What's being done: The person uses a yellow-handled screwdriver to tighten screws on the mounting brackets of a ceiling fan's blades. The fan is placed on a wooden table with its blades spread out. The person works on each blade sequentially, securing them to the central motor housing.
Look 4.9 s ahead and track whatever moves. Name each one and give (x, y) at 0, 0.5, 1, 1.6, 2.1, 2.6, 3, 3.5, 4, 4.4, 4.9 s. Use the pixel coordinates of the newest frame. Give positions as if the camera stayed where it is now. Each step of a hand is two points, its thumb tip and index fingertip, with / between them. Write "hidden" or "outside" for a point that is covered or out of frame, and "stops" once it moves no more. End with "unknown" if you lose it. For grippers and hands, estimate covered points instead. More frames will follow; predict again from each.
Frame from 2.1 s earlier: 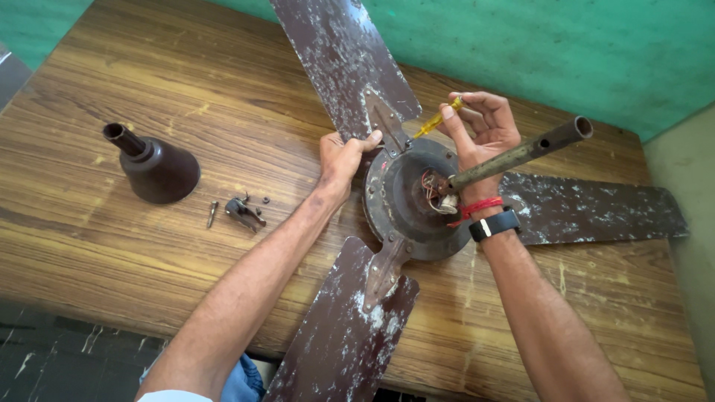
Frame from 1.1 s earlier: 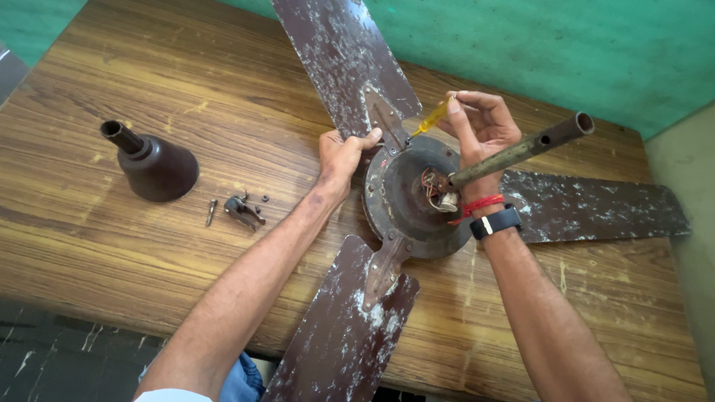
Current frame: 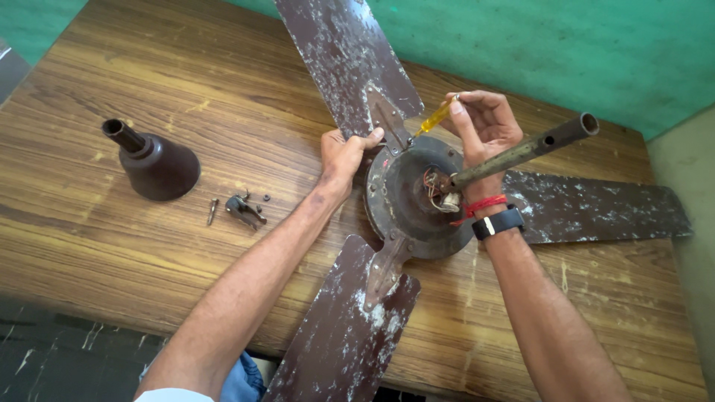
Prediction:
right hand: (457, 105)/(466, 98) (455, 105)/(466, 98) (457, 106)/(466, 100) (460, 105)/(467, 100) (460, 106)/(468, 101) (460, 104)/(467, 100) (457, 105)/(466, 98) (455, 105)/(459, 83) (447, 107)/(451, 93) (443, 107)/(449, 94) (452, 108)/(459, 97)

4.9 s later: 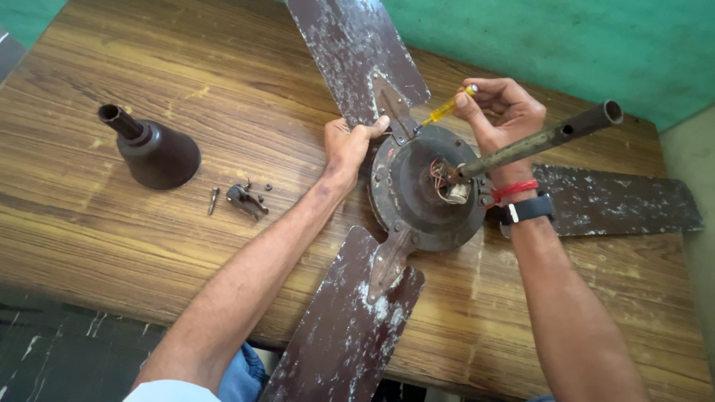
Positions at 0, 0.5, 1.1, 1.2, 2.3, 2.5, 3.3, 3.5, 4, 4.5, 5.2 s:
yellow-handled screwdriver: (446, 107) (442, 109) (471, 114) (489, 110) (465, 317) (451, 314) (435, 312) (437, 311) (441, 308) (441, 315) (439, 325)
left hand: (386, 122)/(385, 120) (384, 121)/(383, 118) (385, 122)/(382, 118) (383, 123)/(381, 121) (294, 302)/(288, 289) (288, 322)/(275, 310) (265, 316)/(259, 308) (266, 313)/(262, 305) (260, 311)/(260, 304) (260, 309)/(262, 298) (266, 305)/(261, 297)
right hand: (460, 94)/(468, 83) (453, 97)/(464, 88) (506, 102)/(505, 91) (525, 102)/(523, 91) (447, 309)/(443, 289) (433, 311)/(433, 289) (420, 309)/(430, 290) (423, 310)/(433, 289) (427, 311)/(438, 289) (426, 311)/(436, 291) (424, 319)/(437, 283)

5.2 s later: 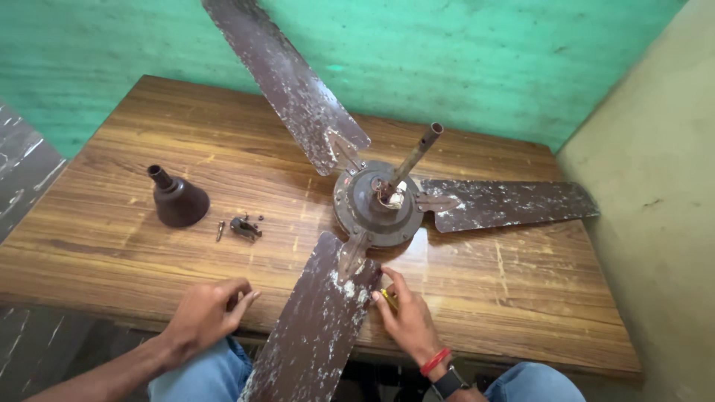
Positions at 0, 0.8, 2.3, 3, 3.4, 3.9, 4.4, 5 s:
yellow-handled screwdriver: (388, 298) (395, 294) (406, 291) (407, 277) (429, 224) (438, 189) stops
left hand: (255, 296)/(251, 292) (317, 274)/(326, 274) (336, 248)/(318, 226) (389, 239)/(368, 175) (384, 235)/(365, 173) stops
right hand: (375, 295)/(383, 267) (371, 300)/(377, 276) (386, 294)/(385, 277) (396, 270)/(387, 283) (436, 190)/(429, 213) (435, 184)/(437, 187) (432, 190)/(436, 189) (430, 190)/(433, 188)

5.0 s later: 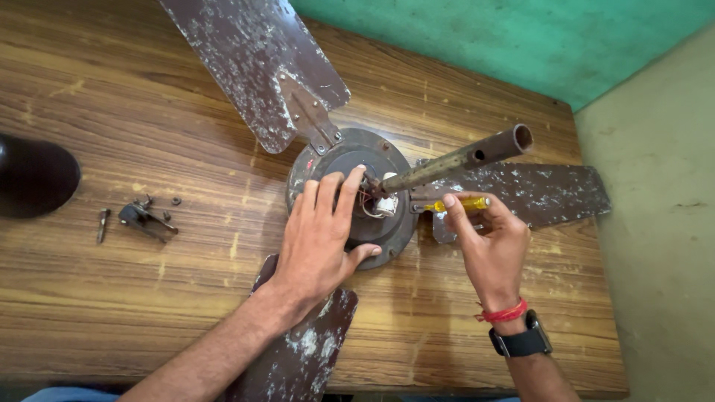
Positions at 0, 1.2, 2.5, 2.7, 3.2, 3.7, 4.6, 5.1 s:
right hand: (449, 201)/(452, 195) (445, 206)/(457, 191) (445, 212)/(448, 197) (444, 208)/(452, 181) (447, 207)/(460, 182) (464, 200)/(476, 177) (475, 200)/(477, 184) (473, 199)/(479, 182)

